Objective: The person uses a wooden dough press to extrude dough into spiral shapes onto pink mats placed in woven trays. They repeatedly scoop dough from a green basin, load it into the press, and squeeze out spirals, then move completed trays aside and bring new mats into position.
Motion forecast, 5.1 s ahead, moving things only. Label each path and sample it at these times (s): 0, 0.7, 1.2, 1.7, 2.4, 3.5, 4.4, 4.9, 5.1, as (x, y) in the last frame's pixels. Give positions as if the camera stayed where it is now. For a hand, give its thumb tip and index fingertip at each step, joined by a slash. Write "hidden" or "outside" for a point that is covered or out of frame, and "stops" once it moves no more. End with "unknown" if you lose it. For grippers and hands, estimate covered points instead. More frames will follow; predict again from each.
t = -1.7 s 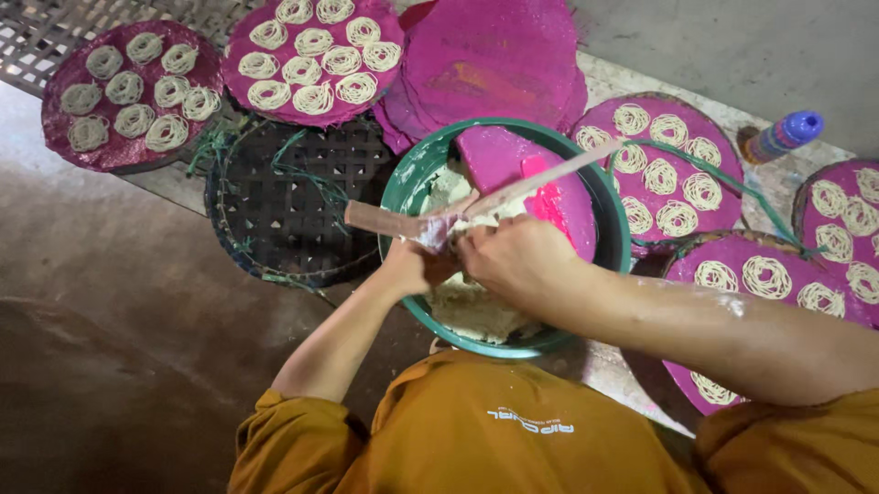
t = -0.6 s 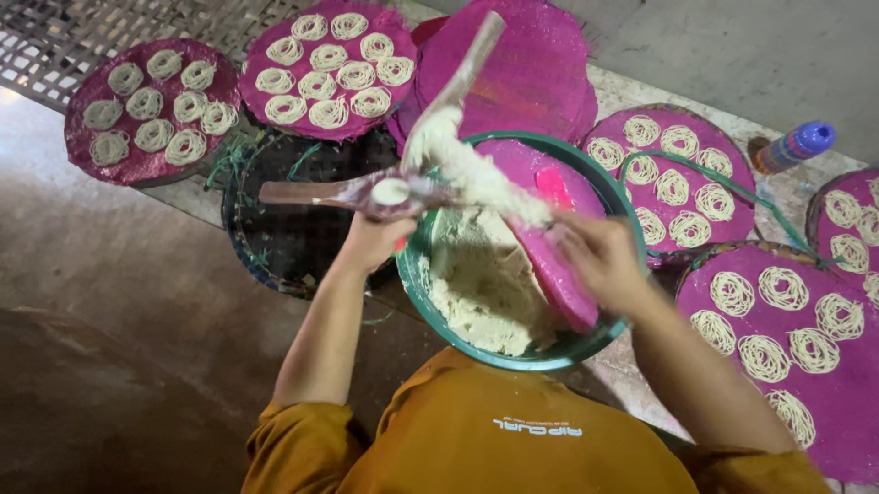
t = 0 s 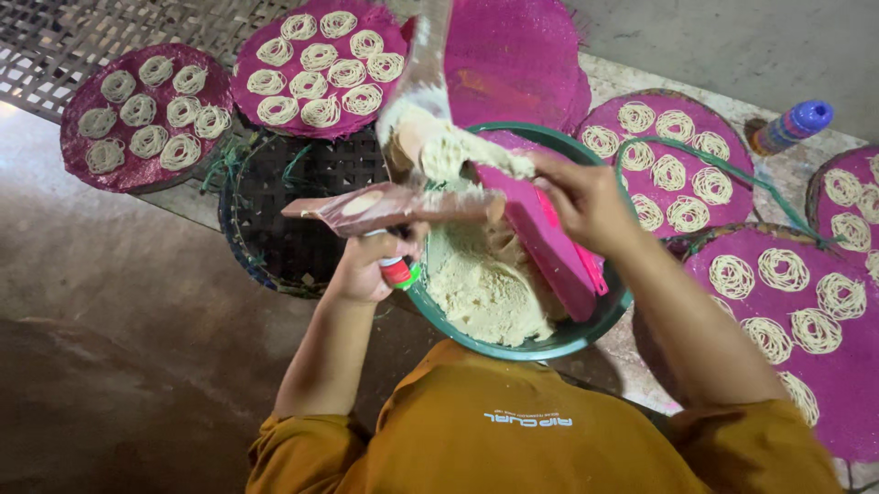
wooden dough press: (401, 185) (376, 165) (659, 311) (850, 460) outside outside outside (859, 363) outside
small wooden spatula: (488, 155) (467, 195) (451, 277) stops
woven tray with pink mat of spirals: (783, 336) (783, 336) (783, 336) (783, 336) (764, 336) (778, 338) stops
left hand: (401, 246)/(415, 206) (405, 210)/(399, 197) (578, 356)/(609, 329) (852, 489)/(860, 430) (678, 374)/(641, 326) (832, 302)/(865, 294) (813, 272)/(834, 280) (741, 326)/(752, 330) (724, 377)/(770, 338)
right hand: (539, 183)/(527, 159) (497, 221)/(492, 203) (784, 293)/(746, 195) outside outside outside outside outside outside

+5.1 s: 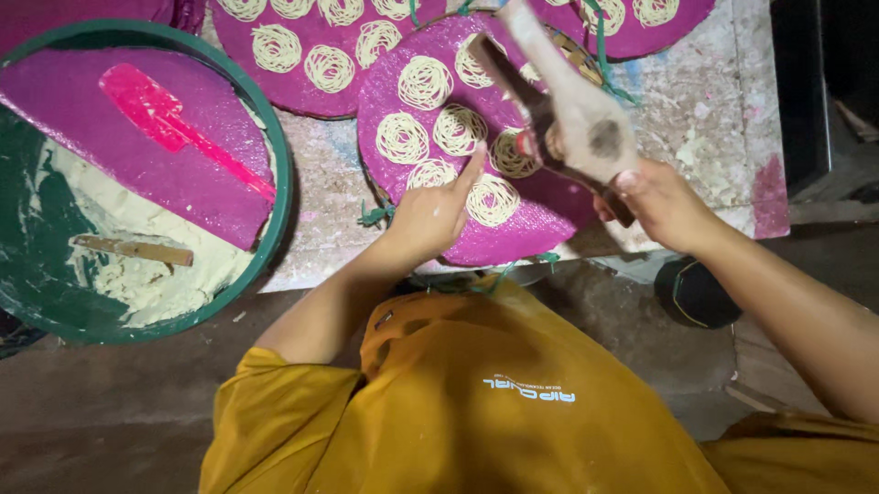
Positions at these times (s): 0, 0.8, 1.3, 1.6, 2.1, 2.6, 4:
wooden dough press: (577, 126) (590, 165) (599, 165) (621, 142) (651, 127) (731, 156) (584, 158)
left hand: (457, 205)/(472, 147) (497, 63)/(519, 75) (505, 54)/(523, 72) (527, 41)/(559, 48) (548, 154)/(547, 125) (443, 22)/(454, 8) (482, 34)/(544, 19)
right hand: (625, 173)/(599, 193) (650, 197)/(637, 238) (660, 189)/(651, 242) (680, 176)/(669, 210) (705, 173)/(676, 194) (773, 239)/(684, 207) (659, 208)/(599, 221)

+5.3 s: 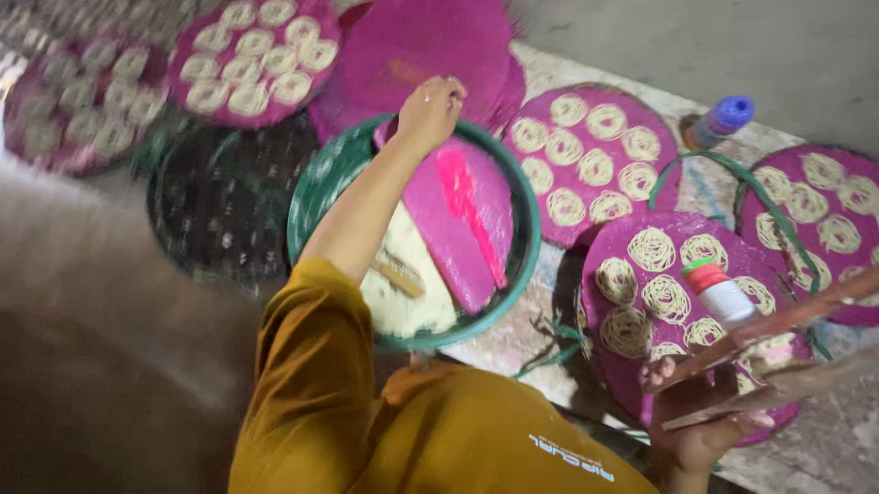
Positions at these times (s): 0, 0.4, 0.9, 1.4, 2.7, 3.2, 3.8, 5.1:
wooden dough press: (769, 357) (764, 409) (792, 415) (788, 434) outside outside (723, 368) (707, 330)
round pink mat: (419, 62) (422, 55) (425, 46) (448, 40) (760, 309) (673, 326) (700, 329) (700, 329)
left hand: (463, 101)/(464, 91) (466, 124)/(457, 93) (461, 94)/(458, 72) (464, 11)/(449, 1) (674, 221)/(653, 226) (607, 262)/(596, 249) (633, 241)/(671, 270) (636, 274)/(648, 293)
right hand: (763, 428)/(713, 367) (741, 467)/(712, 405) (750, 482)/(715, 419) outside/(731, 433) outside outside (774, 408)/(742, 448) (756, 379)/(742, 396)

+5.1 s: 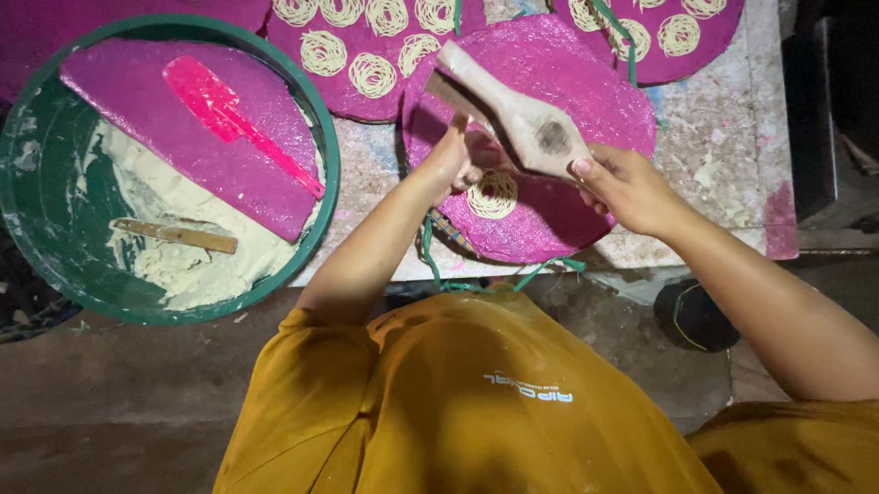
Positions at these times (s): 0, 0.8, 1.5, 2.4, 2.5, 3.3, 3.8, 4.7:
wooden dough press: (529, 134) (475, 107) (479, 99) (533, 54) (548, 63) (603, 94) (410, 325) (16, 211)
round pink mat: (529, 137) (529, 137) (529, 137) (529, 137) (529, 137) (536, 138) (488, 115) (488, 115)
left hand: (462, 108)/(488, 124) (336, 31)/(379, 56) (348, 34)/(383, 57) (427, 166)/(432, 139) (449, 183)/(453, 175) (424, 153)/(425, 132) (413, 286)/(433, 270) (61, 261)/(86, 243)
right hand: (578, 162)/(577, 183) (526, 115)/(539, 153) (526, 97)/(544, 131) (579, 85)/(566, 113) (599, 105)/(568, 124) (642, 157)/(591, 162) (474, 301)/(459, 222) (89, 89)/outside

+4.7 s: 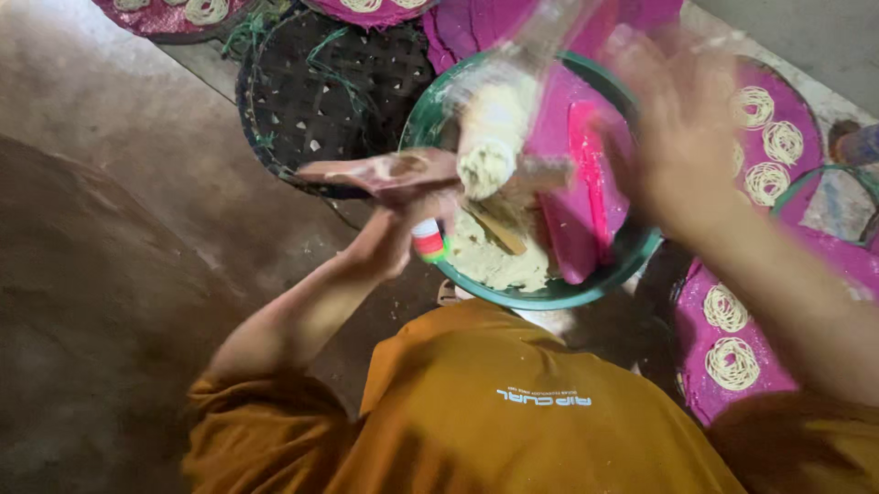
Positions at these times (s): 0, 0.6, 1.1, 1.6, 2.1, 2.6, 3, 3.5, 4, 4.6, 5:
wooden dough press: (446, 158) (409, 117) (408, 119) (423, 117) (450, 162) (419, 87) (431, 87) (450, 168) (448, 160) (401, 77) (658, 234)
small wooden spatula: (494, 226) (502, 134) (466, 151) (503, 147) (477, 182) (470, 162) (472, 147) (474, 176) (470, 172) (463, 184) (487, 224)
left hand: (440, 208)/(456, 204) (429, 145)/(431, 135) (432, 144)/(438, 134) (455, 136)/(444, 95) (472, 180)/(476, 138) (452, 111)/(448, 72) (457, 108)/(440, 48) (471, 197)/(481, 152) (469, 171)/(475, 122) (423, 106)/(392, 61) (551, 275)/(582, 258)
right hand: (602, 139)/(603, 100) (522, 162)/(521, 158) (500, 168)/(504, 173) (563, 177)/(555, 185) (531, 210)/(507, 177) (513, 201)/(511, 166) (515, 192)/(513, 160) (522, 205)/(511, 183) (507, 195)/(501, 177) (509, 223)/(500, 190) (745, 238)/(770, 140)

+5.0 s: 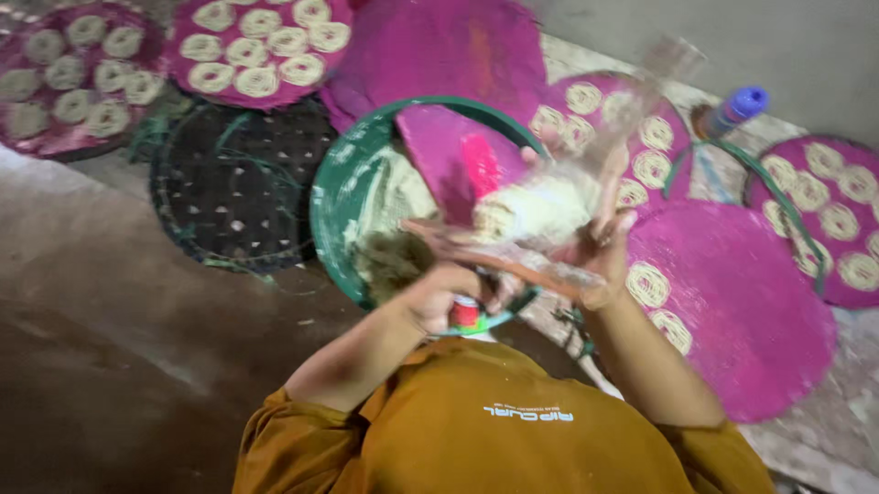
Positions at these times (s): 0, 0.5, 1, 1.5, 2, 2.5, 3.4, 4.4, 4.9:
wooden dough press: (549, 233) (674, 366) (788, 349) outside (769, 363) (759, 345) (729, 333) (771, 329) (788, 380)
small wooden spatula: (411, 260) (450, 298) stops
woven tray with pink mat of spirals: hidden hidden hidden (717, 326) (651, 393) stops
round pink mat: (721, 309) (721, 309) (721, 309) (700, 312) (727, 309) stops
left hand: (478, 293)/(502, 271) (658, 380)/(667, 357) (690, 332)/(688, 267) (591, 298)/(581, 262) (665, 238)/(677, 206) (683, 255)/(717, 238) (651, 225)/(670, 232) (662, 315)/(666, 279) (728, 254)/(743, 273)
right hand: (600, 221)/(604, 136) (728, 416)/(778, 398) (827, 484)/(748, 390) outside (842, 456)/(741, 409) (825, 401)/(756, 409) (784, 380)/(751, 431) (839, 394)/(763, 405) (845, 437)/(792, 471)

